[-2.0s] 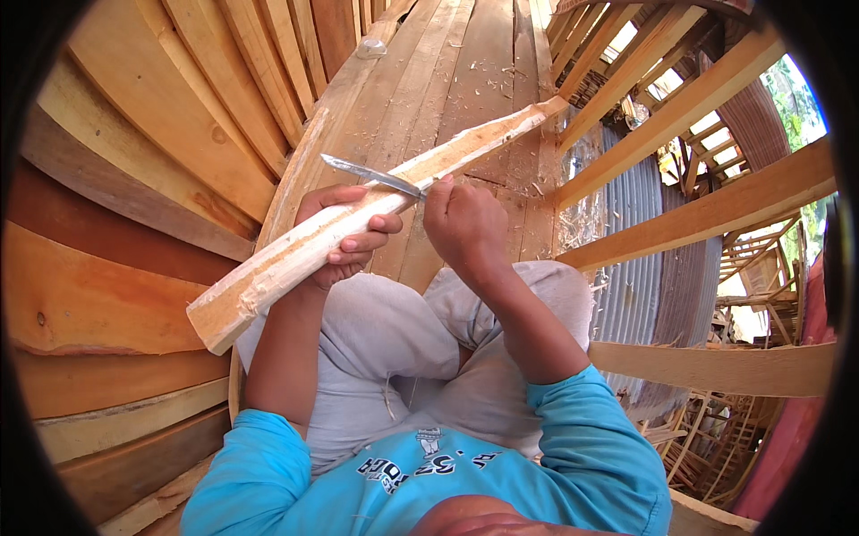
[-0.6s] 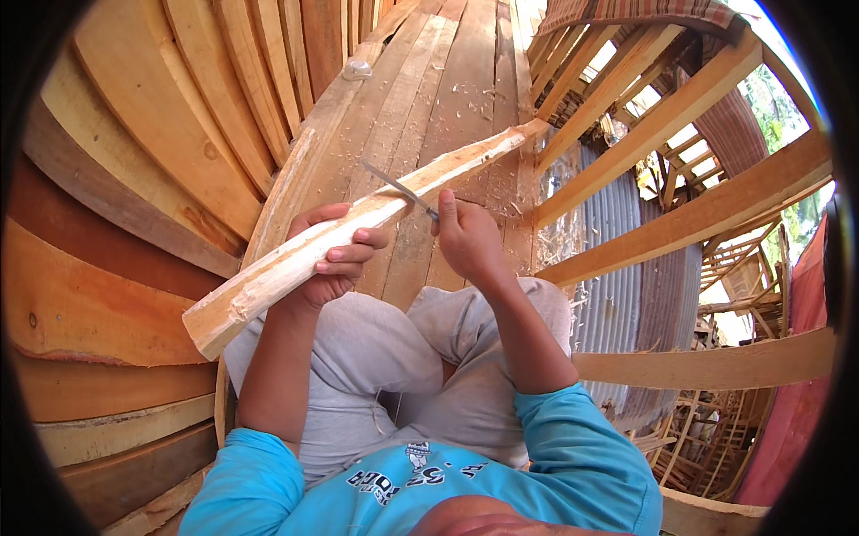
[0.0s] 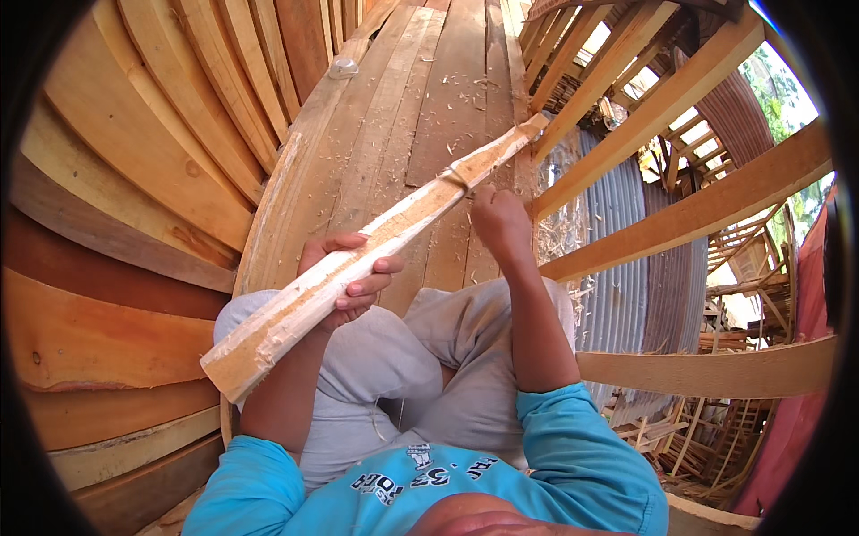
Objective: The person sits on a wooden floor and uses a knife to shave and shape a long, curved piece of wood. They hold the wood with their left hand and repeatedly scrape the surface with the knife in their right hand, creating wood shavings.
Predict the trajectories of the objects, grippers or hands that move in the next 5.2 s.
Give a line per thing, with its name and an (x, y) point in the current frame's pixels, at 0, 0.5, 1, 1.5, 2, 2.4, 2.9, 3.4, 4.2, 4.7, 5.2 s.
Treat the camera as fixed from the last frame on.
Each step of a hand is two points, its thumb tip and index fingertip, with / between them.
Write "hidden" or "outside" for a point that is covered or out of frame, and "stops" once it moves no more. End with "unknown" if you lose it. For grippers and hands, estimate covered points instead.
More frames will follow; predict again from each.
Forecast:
long curved piece of wood: (389, 232) (408, 237) (391, 210) (400, 212) (420, 218) (399, 219) (424, 216) (421, 219) (402, 218) (408, 211) (468, 202)
knife with a steel blade: (459, 180) (496, 167) (459, 179) (443, 185) (502, 163) (457, 180) (504, 163) (492, 148) (497, 130) (479, 123) (505, 138)
left hand: (356, 238)/(410, 243) (367, 245)/(413, 252) (367, 204)/(414, 209) (373, 206)/(413, 211) (388, 219)/(427, 231) (364, 220)/(403, 226) (390, 217)/(427, 227) (375, 226)/(413, 241) (333, 230)/(386, 242) (349, 233)/(397, 240) (394, 247)/(436, 250)
right hand: (486, 189)/(485, 209) (521, 181)/(519, 202) (488, 180)/(487, 200) (478, 185)/(477, 203) (523, 179)/(521, 192) (485, 180)/(485, 197) (521, 172)/(520, 186) (499, 154)/(488, 184) (474, 147)/(476, 172) (455, 138)/(459, 159) (500, 135)/(493, 150)

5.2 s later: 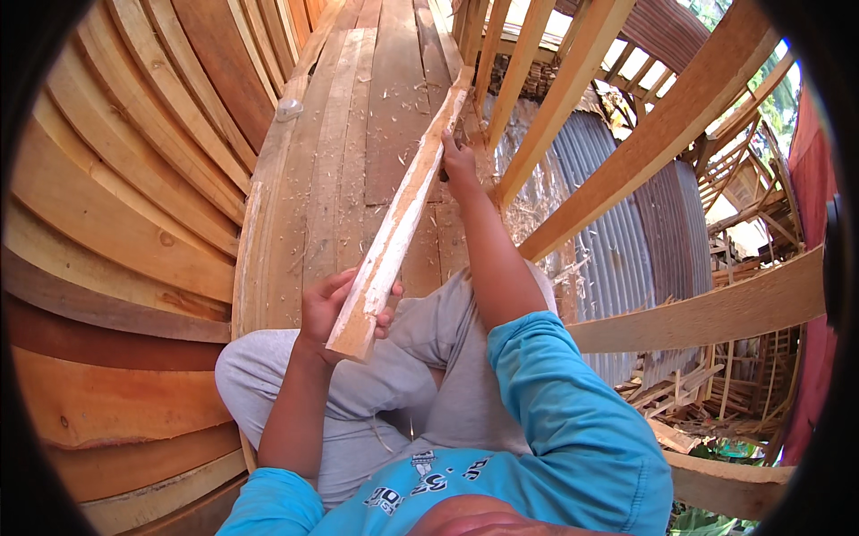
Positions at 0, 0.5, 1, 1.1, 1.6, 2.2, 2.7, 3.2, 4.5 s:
long curved piece of wood: (407, 208) (351, 184) (366, 203) (369, 210) (360, 200) (353, 186) (400, 174) (415, 186) (409, 187)
knife with a steel blade: (447, 134) (397, 146) (358, 213) (403, 170) (392, 165) (396, 147) (384, 171) (407, 183) (411, 170)
left hand: (346, 268)/(388, 260) (295, 231)/(334, 221) (318, 238)/(354, 237) (331, 243)/(363, 244) (304, 234)/(353, 230) (292, 239)/(337, 218) (305, 256)/(342, 250) (348, 275)/(367, 260) (347, 262)/(367, 263)
right hand: (441, 133)/(439, 149) (421, 158)/(425, 169) (393, 193)/(404, 213) (426, 175)/(434, 191) (409, 163)/(420, 192) (394, 168)/(407, 169) (388, 191)/(399, 187) (405, 196)/(406, 222) (399, 203)/(413, 212)

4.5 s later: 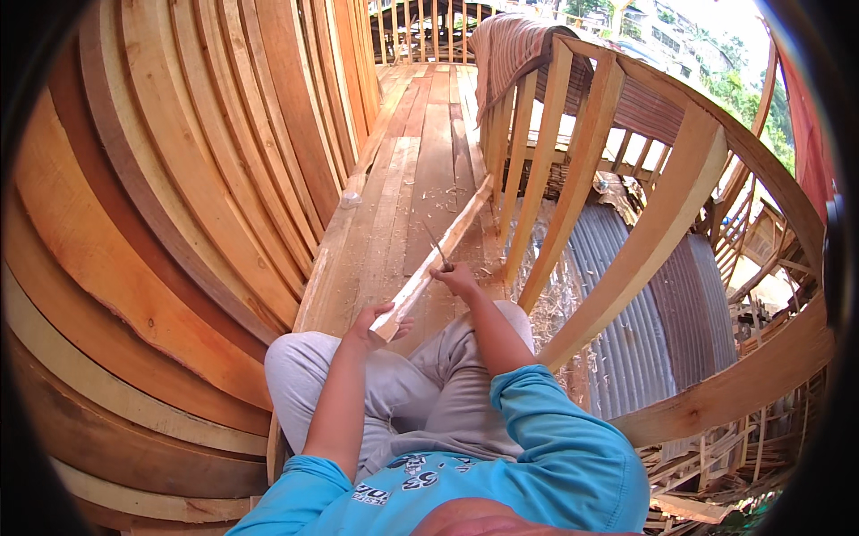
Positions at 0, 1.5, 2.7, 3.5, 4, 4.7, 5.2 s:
long curved piece of wood: (436, 259) (403, 226) (399, 231) (392, 222) (389, 224) (390, 246) (386, 250)
knife with a steel blade: (439, 249) (457, 207) (436, 204) (426, 203) (420, 205) (392, 254) (393, 258)
left hand: (390, 304)/(404, 311) (360, 251)/(393, 256) (363, 241)/(384, 252) (350, 234)/(376, 241) (345, 241)/(368, 246) (360, 261)/(385, 265) (360, 265)/(386, 271)
right hand: (429, 272)/(440, 280) (463, 228)/(462, 237) (426, 219)/(430, 232) (420, 223)/(423, 225) (415, 225)/(416, 224) (411, 245)/(419, 269) (423, 247)/(428, 263)

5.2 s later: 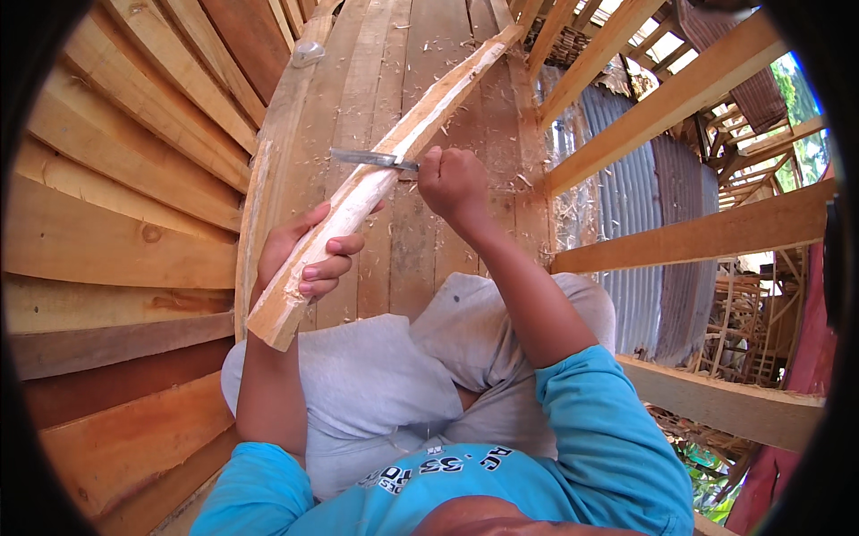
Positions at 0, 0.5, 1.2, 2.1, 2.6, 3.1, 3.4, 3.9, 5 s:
knife with a steel blade: (385, 161) (380, 162) (390, 149) (387, 143) (404, 133) (434, 114) (408, 134) (405, 131) (453, 102)
right hand: (443, 146)/(446, 170) (421, 163)/(431, 188) (437, 141)/(440, 163) (426, 146)/(433, 168) (447, 137)/(449, 153) (460, 132)/(462, 150) (439, 140)/(447, 159) (445, 139)/(455, 154) (481, 127)/(478, 147)

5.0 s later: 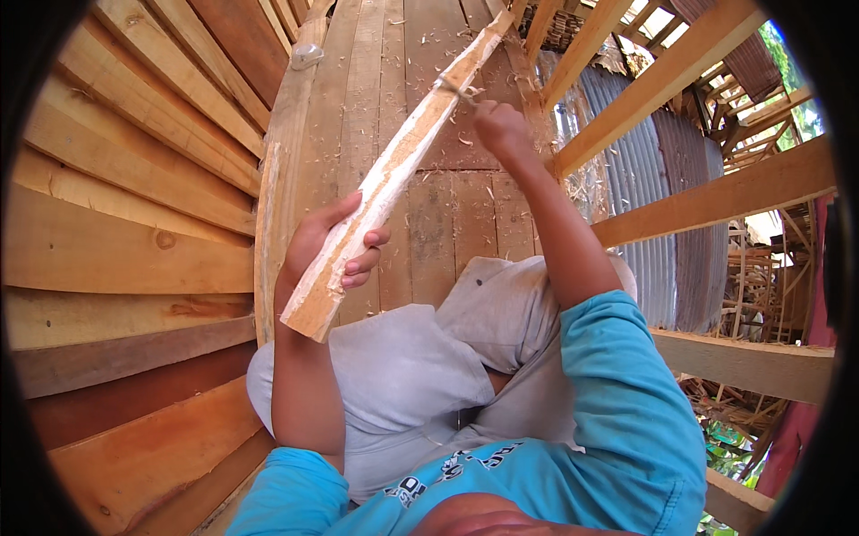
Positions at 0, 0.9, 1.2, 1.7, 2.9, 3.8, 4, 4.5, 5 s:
long curved piece of wood: (400, 161) (401, 153) (386, 150) (390, 156) (406, 144) (430, 179) (407, 170) (398, 171) (402, 175)
knife with a steel blade: (458, 91) (444, 95) (438, 96) (380, 169) (415, 118) (496, 58) (500, 49) (416, 103) (423, 111)
left hand: (360, 194)/(394, 201) (352, 188)/(399, 200) (336, 178)/(386, 192) (367, 196)/(382, 205) (377, 198)/(411, 198) (397, 212)/(423, 246) (370, 200)/(413, 233) (359, 202)/(403, 227) (363, 203)/(406, 230)
right hand: (488, 113)/(487, 134) (492, 103)/(496, 137) (463, 115)/(467, 129) (420, 149)/(432, 179) (453, 113)/(460, 145) (532, 74)/(535, 103) (516, 72)/(512, 106) (441, 107)/(453, 137) (437, 109)/(471, 145)

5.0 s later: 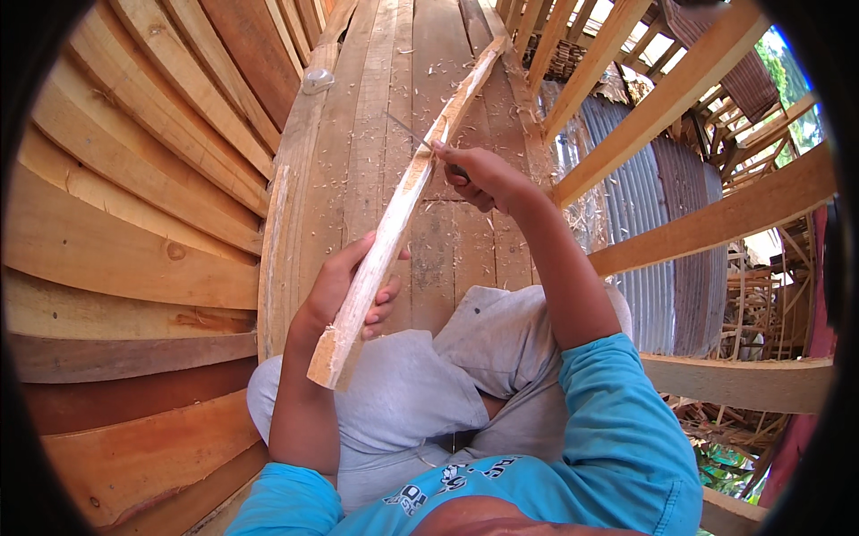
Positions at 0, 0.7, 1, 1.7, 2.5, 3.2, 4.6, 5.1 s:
long curved piece of wood: (403, 205) (399, 186) (400, 178) (413, 195) (408, 196) (416, 204) (394, 206) (396, 202)
knife with a steel blade: (424, 143) (590, 93) (440, 115) (422, 151) (421, 149) (425, 148) (503, 81) (435, 118)
left hand: (366, 231)/(405, 257) (356, 224)/(396, 247) (357, 217)/(397, 239) (377, 224)/(414, 248) (373, 226)/(408, 252) (378, 236)/(418, 263) (362, 236)/(398, 263) (360, 234)/(394, 260)
right hand: (437, 141)/(469, 177) (573, 97)/(540, 111) (461, 124)/(458, 140) (460, 142)/(466, 165) (456, 146)/(462, 178) (464, 147)/(469, 174) (525, 102)/(524, 137) (452, 126)/(460, 161)

